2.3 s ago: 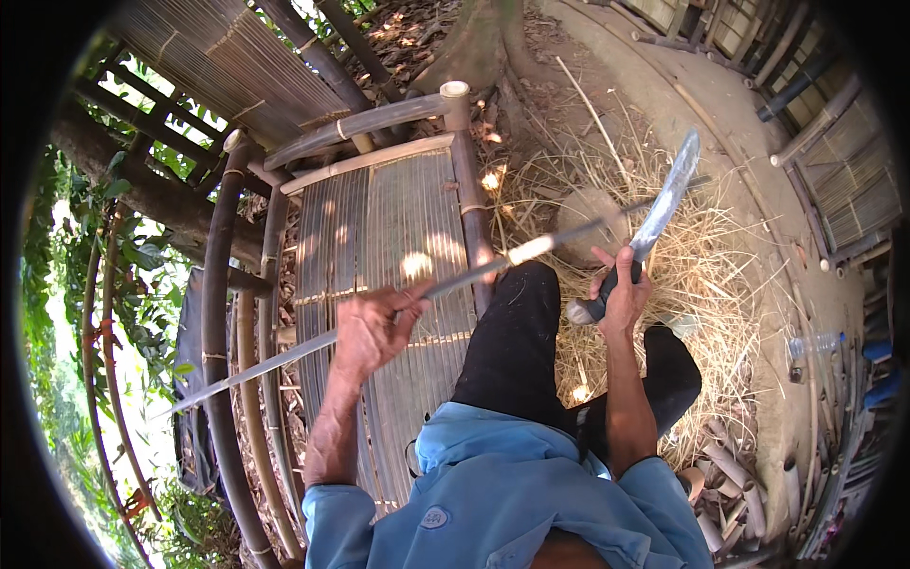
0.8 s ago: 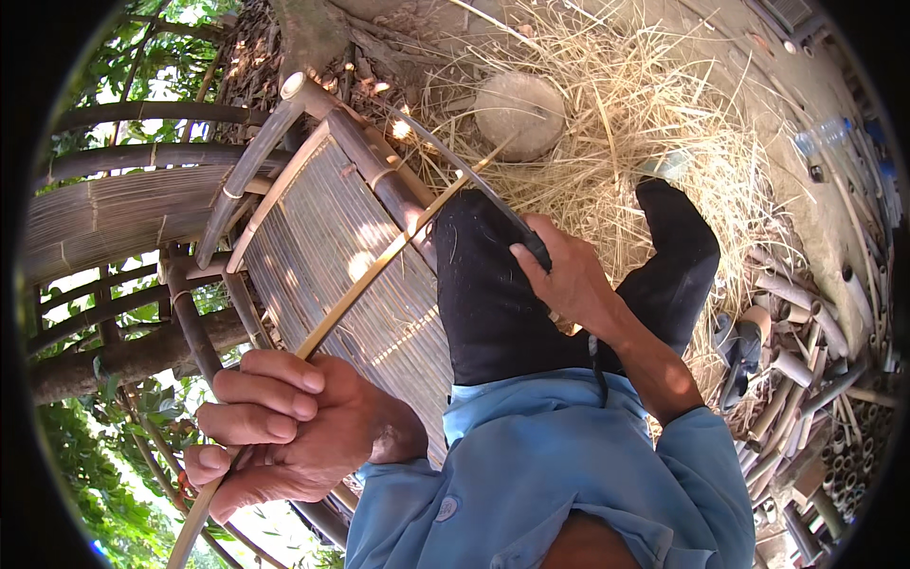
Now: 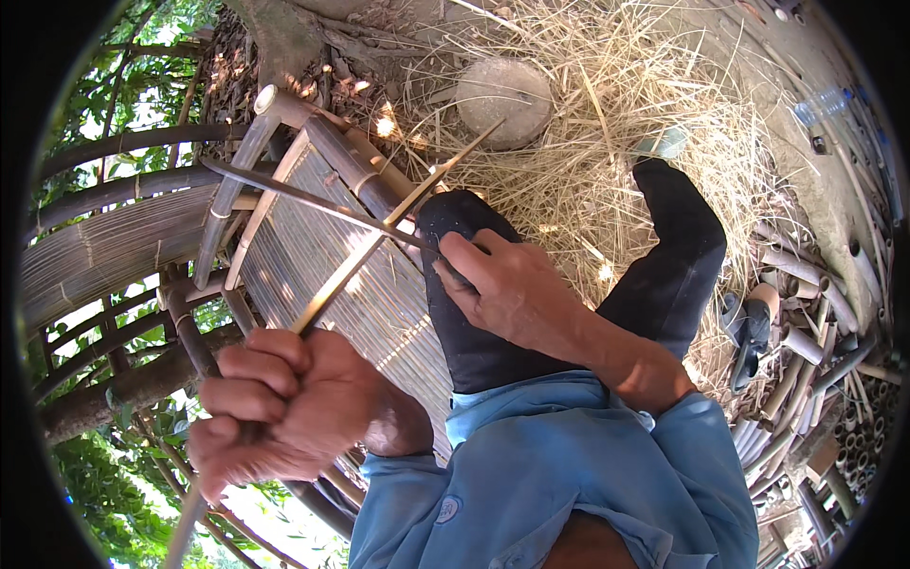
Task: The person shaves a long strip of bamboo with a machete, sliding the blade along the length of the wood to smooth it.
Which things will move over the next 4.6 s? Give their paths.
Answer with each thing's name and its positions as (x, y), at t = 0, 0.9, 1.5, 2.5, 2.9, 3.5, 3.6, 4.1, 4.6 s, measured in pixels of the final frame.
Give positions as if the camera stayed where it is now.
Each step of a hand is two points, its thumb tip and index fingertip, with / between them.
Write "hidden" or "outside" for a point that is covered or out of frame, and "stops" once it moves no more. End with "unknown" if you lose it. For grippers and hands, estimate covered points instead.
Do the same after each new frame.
long thin bamboo strip: (350, 266) (379, 218) (370, 224) (342, 217) (354, 248) (375, 231) (366, 229) (381, 215) (379, 219)
machete with dark handle: (358, 219) (355, 236) (372, 226) (503, 138) (337, 224) (417, 176) (407, 181) (496, 159) (542, 155)
left hand: (218, 516)/(225, 430) (166, 480)/(201, 428) (167, 459)/(204, 429) (123, 425)/(146, 400) (203, 501)/(225, 441) (201, 504)/(226, 445) (197, 495)/(226, 439) (181, 469)/(216, 433) (168, 458)/(189, 414)
right hand: (445, 286)/(449, 265) (453, 262)/(454, 243) (465, 236)/(469, 227) (526, 187)/(537, 182) (450, 262)/(460, 241) (470, 226)/(478, 219) (470, 231)/(476, 225) (519, 198)/(518, 183) (552, 186)/(558, 175)

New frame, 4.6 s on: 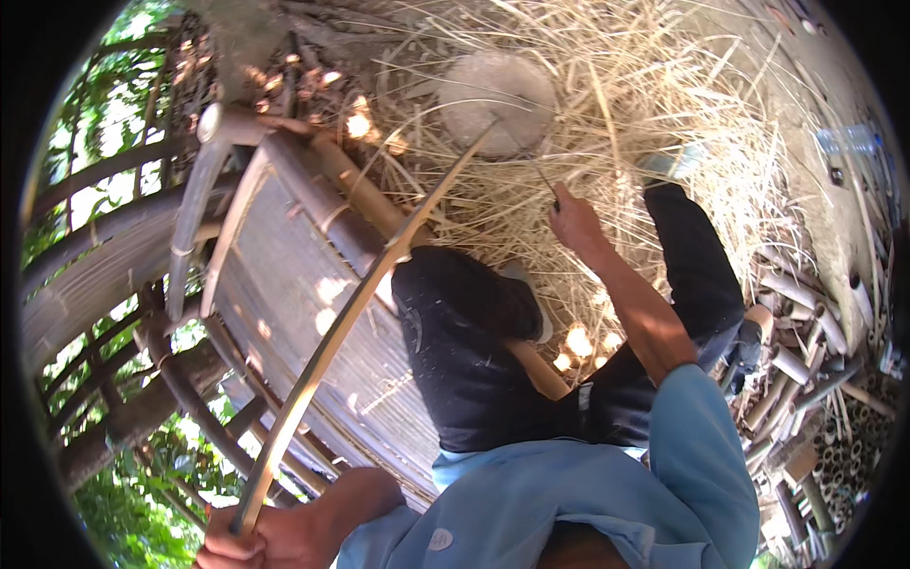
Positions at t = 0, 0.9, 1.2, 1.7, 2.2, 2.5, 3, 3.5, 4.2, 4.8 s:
long thin bamboo strip: (346, 319) (332, 415) (338, 375) (347, 302) (349, 281) (349, 284) (333, 393) (393, 350) (429, 306) (355, 360)
machete with dark handle: (539, 171) (394, 236) (406, 219) (547, 185) (421, 196) (532, 153) (408, 276) (334, 405) (409, 305) (419, 269)
left hand: outside outside outside outside outside outside outside outside outside/(258, 556) outside
right hand: (549, 208)/(556, 195) (468, 327)/(482, 320) (470, 307)/(472, 291) (554, 213)/(556, 196) (485, 233)/(491, 226) (559, 201)/(562, 186) (472, 331)/(488, 320) (447, 428)/(436, 409) (469, 352)/(469, 338) (482, 301)/(485, 285)

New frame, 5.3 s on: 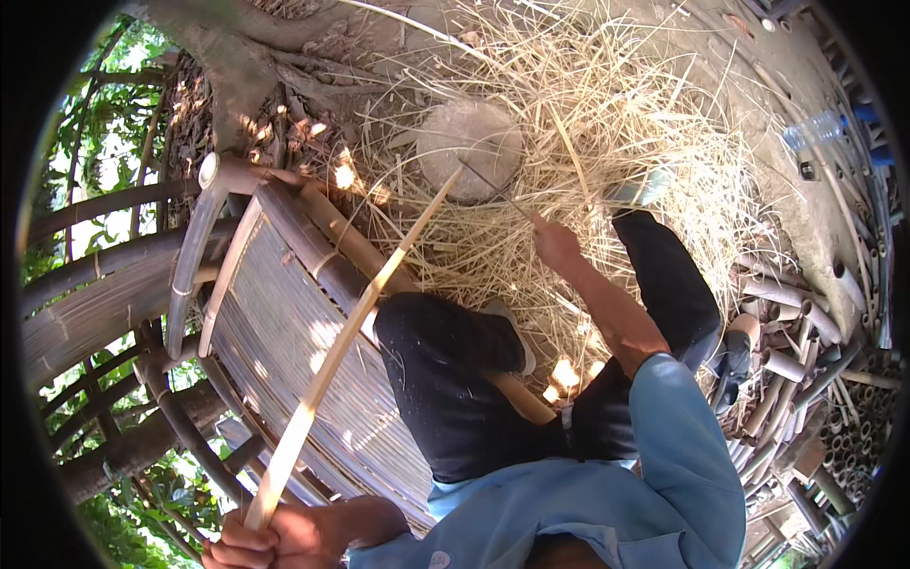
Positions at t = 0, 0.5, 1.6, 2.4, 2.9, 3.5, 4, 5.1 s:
long thin bamboo strip: (346, 336) (300, 401) outside (262, 527) (315, 494) (295, 438) (310, 318) (406, 228)
machete with dark handle: (505, 195) (509, 226) (544, 267) (528, 272) (378, 338) (390, 265) (535, 228) (511, 171)
left hand: outside outside/(224, 564) outside/(255, 554) outside/(238, 560) outside outside (207, 568)/(181, 533) (209, 414)/(183, 364)
right hand: (524, 234)/(527, 223) (526, 286)/(541, 269) (543, 318)/(559, 301) (539, 334)/(551, 309) (426, 369)/(433, 348) (475, 303)/(480, 289) (558, 267)/(563, 254) (531, 210)/(540, 198)

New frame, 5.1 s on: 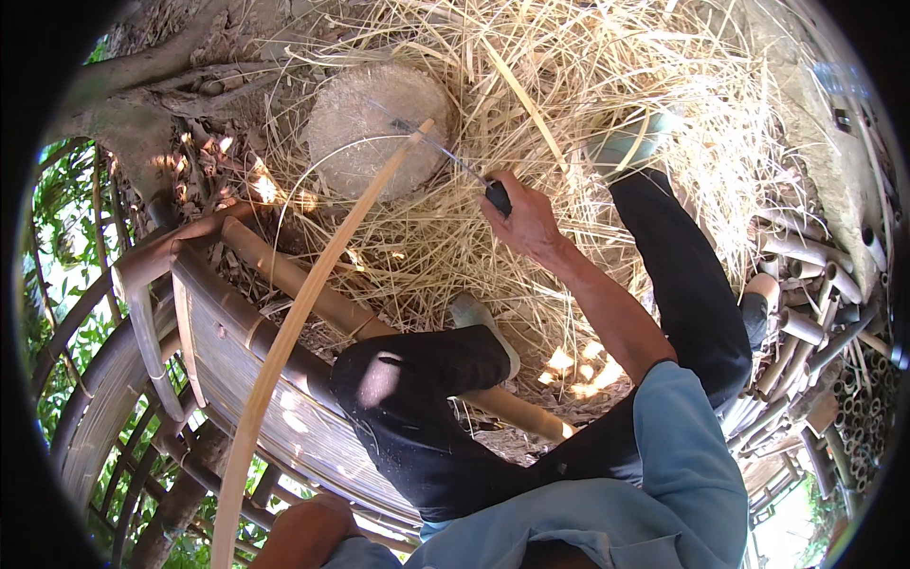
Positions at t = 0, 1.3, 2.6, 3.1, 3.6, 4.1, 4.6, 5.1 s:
long thin bamboo strip: (294, 320) (337, 273) (159, 562) outside outside (340, 549) (342, 557) (316, 524)
machete with dark handle: (441, 149) (396, 113) outside (341, 551) (355, 535) (265, 534) (363, 516) (320, 466)
left hand: outside (174, 537)/(144, 506) outside/(206, 560) outside/(332, 564) outside/(374, 565) outside/(390, 553) outside/(395, 557) (359, 547)/(360, 521)
right hand: (478, 199)/(490, 178) (445, 162)/(462, 155) (535, 567)/(580, 478) outside/(427, 544) outside/(444, 510) outside/(601, 426) outside/(483, 467) (402, 536)/(476, 438)

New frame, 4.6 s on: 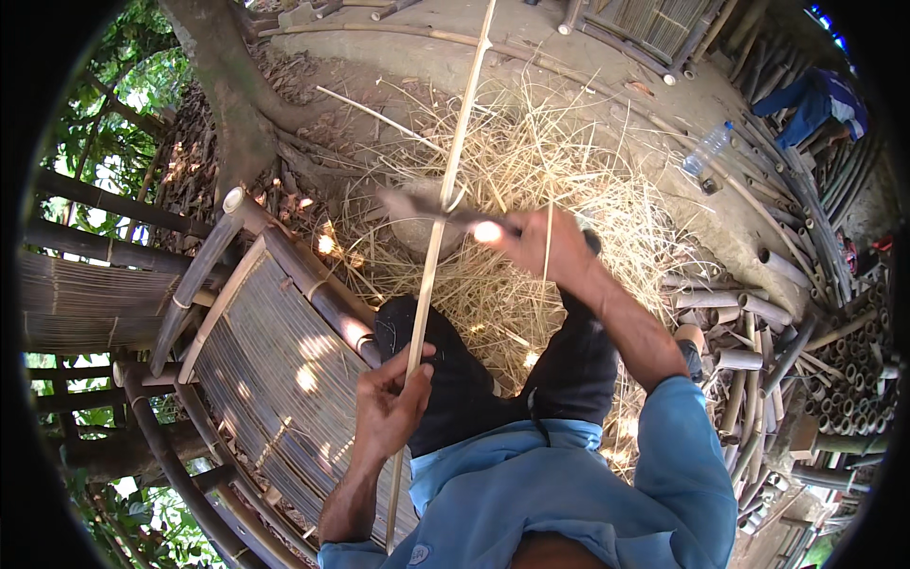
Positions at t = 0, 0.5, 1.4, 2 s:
long thin bamboo strip: (432, 256) (407, 267) (404, 310) (386, 309)
machete with dark handle: (464, 218) (453, 205) (475, 131) (408, 301)
left hand: (422, 371)/(428, 355) (405, 333)/(411, 319) (399, 424)/(402, 405) (400, 374)/(401, 349)
right hand: (475, 237)/(501, 240) (475, 232)/(497, 238) (500, 155)/(526, 181) (429, 329)/(463, 310)

